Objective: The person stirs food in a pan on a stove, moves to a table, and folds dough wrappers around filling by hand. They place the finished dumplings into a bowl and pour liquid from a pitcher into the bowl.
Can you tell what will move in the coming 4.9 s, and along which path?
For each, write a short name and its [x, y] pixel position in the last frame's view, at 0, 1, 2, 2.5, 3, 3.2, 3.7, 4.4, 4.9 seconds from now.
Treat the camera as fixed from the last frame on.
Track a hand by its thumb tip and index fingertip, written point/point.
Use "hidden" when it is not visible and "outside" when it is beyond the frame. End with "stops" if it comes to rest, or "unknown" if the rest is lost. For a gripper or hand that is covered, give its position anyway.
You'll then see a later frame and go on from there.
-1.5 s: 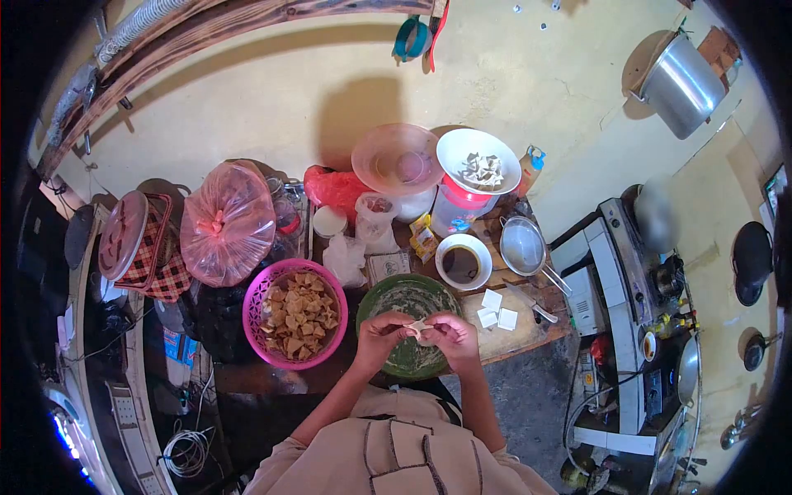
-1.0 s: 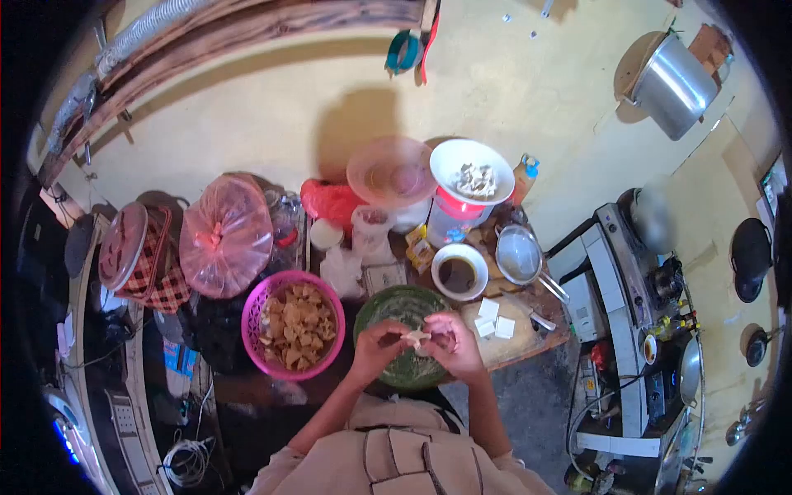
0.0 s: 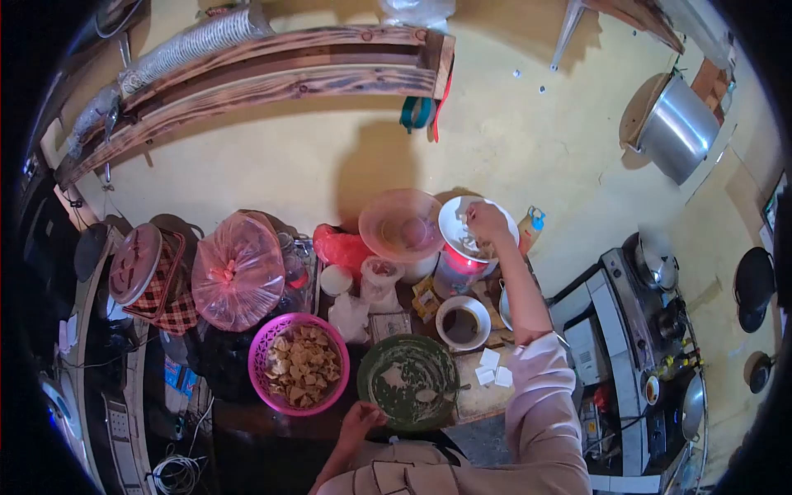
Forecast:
square dough wrapper: [490, 359] [490, 358] [415, 410] [374, 414] [377, 406] stops
metal spoon: [439, 394] [439, 394] [438, 398] [438, 399] [419, 386] [412, 381] [413, 378] [402, 383] [397, 397]
left hand: [375, 412]/[375, 410] [384, 409]/[387, 410] [403, 414]/[401, 412] [368, 411]/[371, 410] [369, 403]/[372, 404] stops
right hand: [470, 220]/[469, 215] [494, 364]/[499, 358] [424, 404]/[426, 398] [456, 390]/[473, 379] [430, 387]/[430, 383] [429, 381]/[426, 376] [427, 390]/[423, 385] [421, 397]/[418, 390] [416, 399]/[413, 396]

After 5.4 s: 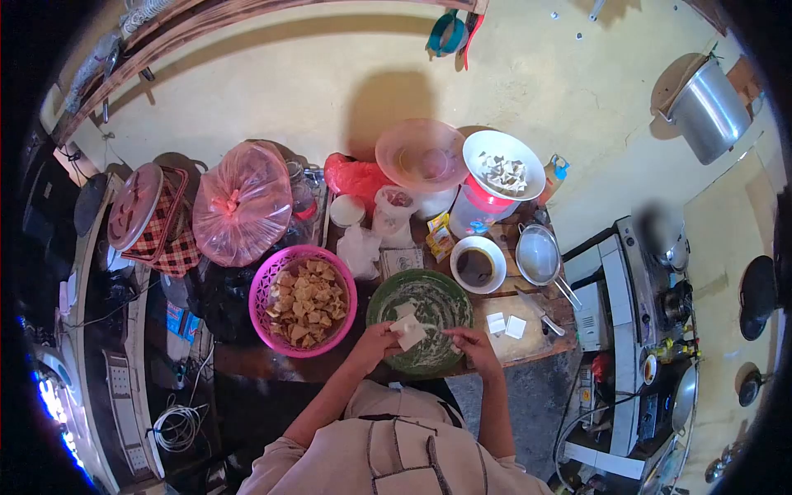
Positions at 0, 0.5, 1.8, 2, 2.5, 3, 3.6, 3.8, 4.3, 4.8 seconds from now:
square dough wrapper: [407, 332] [423, 327] [424, 325] [429, 326] [428, 325] [408, 311] [429, 305] stops
metal spoon: [432, 328] [448, 336] [450, 329] [445, 326] [450, 317] [452, 335] hidden hidden hidden hidden
left hand: [400, 331]/[405, 327] [411, 327]/[422, 322] [413, 327]/[417, 320] [418, 329]/[419, 319] [417, 324]/[422, 316] [400, 307]/[405, 299] [418, 309]/[427, 299] [416, 314]/[423, 302] [428, 320]/[428, 306] [421, 309]/[428, 304]
right hand: [454, 339]/[447, 335] [460, 345]/[455, 337] [464, 344]/[462, 336] [457, 342]/[454, 334] [466, 336]/[463, 326] [460, 342]/[466, 335] [443, 335]/[433, 326] [440, 329]/[440, 324] [438, 307]/[440, 304] [448, 321]/[449, 317]

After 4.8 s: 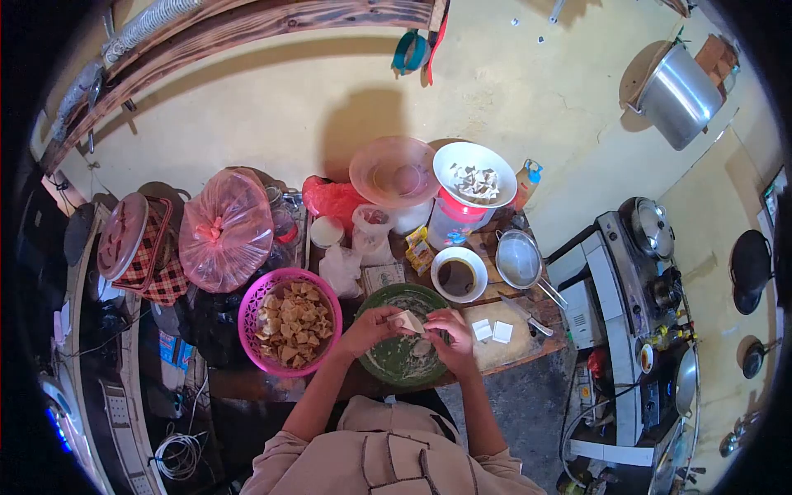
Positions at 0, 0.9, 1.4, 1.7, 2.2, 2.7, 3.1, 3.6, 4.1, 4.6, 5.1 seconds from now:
square dough wrapper: [411, 322] [415, 309] [414, 309] [415, 313] [414, 321] [417, 319] [426, 313] [427, 315] [427, 322] [433, 325] [483, 185]
left hand: [402, 321]/[409, 316] [411, 309]/[417, 299] [410, 312]/[404, 305] [410, 316]/[407, 308] [408, 323]/[408, 316] [411, 325]/[409, 316] [412, 322]/[409, 313] [421, 323]/[421, 312] [422, 327]/[423, 315] [422, 328]/[421, 319] [371, 346]/[374, 338]
right hand: [430, 331]/[430, 326] [425, 318]/[432, 305] [422, 318]/[425, 309] [422, 322]/[425, 313] [420, 327]/[423, 315] [425, 323]/[431, 309] [434, 319]/[433, 311] [432, 321]/[435, 311] [436, 326]/[438, 318] [435, 328]/[436, 310] [484, 195]/[484, 182]

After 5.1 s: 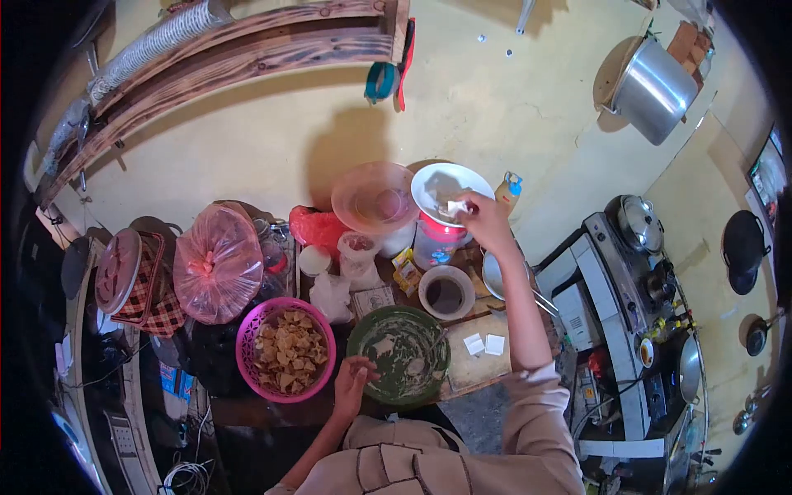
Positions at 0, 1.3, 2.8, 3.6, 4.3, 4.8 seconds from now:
square dough wrapper: [474, 344] [473, 345] [361, 382] stops
left hand: [363, 369]/[365, 361] [368, 383]/[371, 378] [358, 380]/[364, 376] stops
right hand: [459, 216]/[459, 203] [474, 344]/[481, 335] [403, 375]/[403, 352] [403, 376]/[397, 356] [410, 370]/[401, 352] [409, 379]/[405, 361]

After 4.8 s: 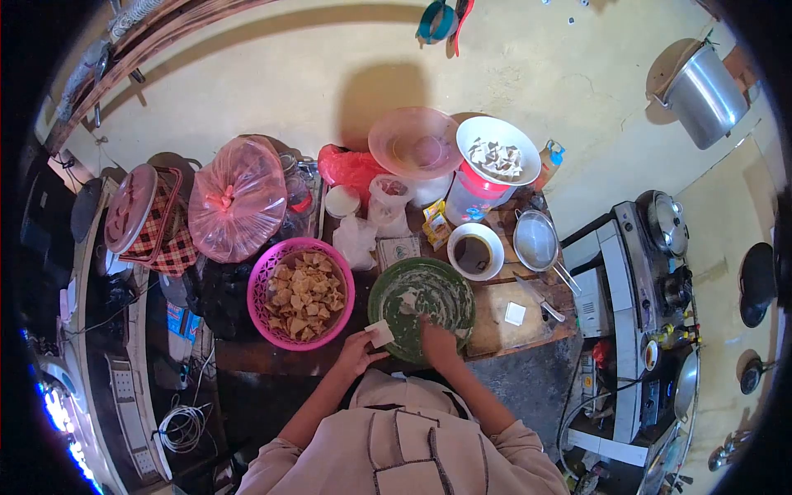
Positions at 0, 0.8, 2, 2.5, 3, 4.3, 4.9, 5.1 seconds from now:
square dough wrapper: [380, 334] [417, 313] [412, 304] [418, 303] [419, 305] [411, 311] [420, 314] [424, 315]
metal spoon: [421, 314] [438, 316] [441, 313] [443, 312] [443, 311] hidden hidden hidden
left hand: [374, 332]/[380, 329] [405, 311]/[415, 307] [403, 306]/[407, 293] [409, 308]/[411, 292] [409, 308]/[412, 295] [407, 313]/[408, 300] [419, 290]/[424, 285] [426, 285]/[432, 278]
right hand: [426, 338]/[425, 318] [452, 332]/[442, 319] [461, 330]/[452, 318] [460, 331]/[454, 317] [465, 332]/[454, 317] [417, 323]/[416, 322] [429, 322]/[425, 315] [433, 322]/[430, 314]

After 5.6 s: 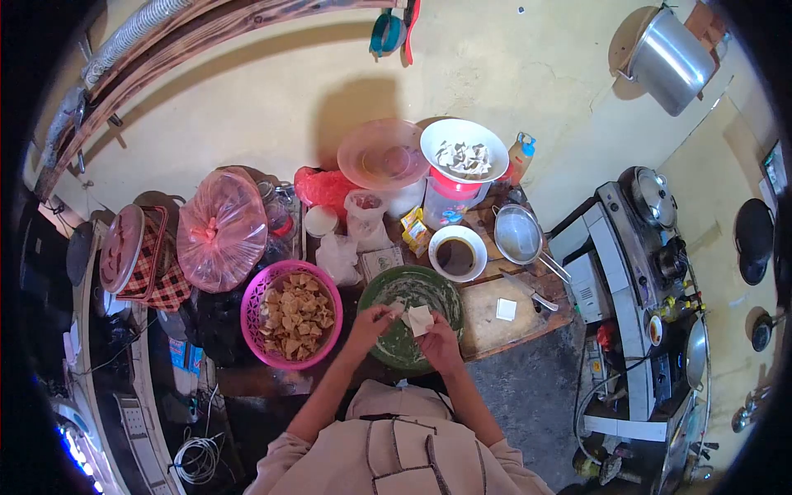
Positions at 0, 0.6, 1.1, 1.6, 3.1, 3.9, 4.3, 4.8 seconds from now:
square dough wrapper: [420, 319] [411, 320] [407, 323] [411, 325] [409, 322] [428, 293] [431, 286] [435, 281]
left hand: [392, 315]/[394, 314] [396, 323]/[399, 315] [394, 328]/[396, 319] [399, 332]/[402, 322] [396, 319]/[398, 317] [422, 298]/[421, 286] [421, 295]/[419, 286] [431, 290]/[427, 281]
right hand: [431, 326]/[426, 315] [421, 326]/[421, 324] [414, 336]/[420, 322] [414, 329]/[418, 314] [419, 329]/[423, 318] [435, 296]/[433, 288] [439, 289]/[441, 276] [442, 285]/[443, 277]

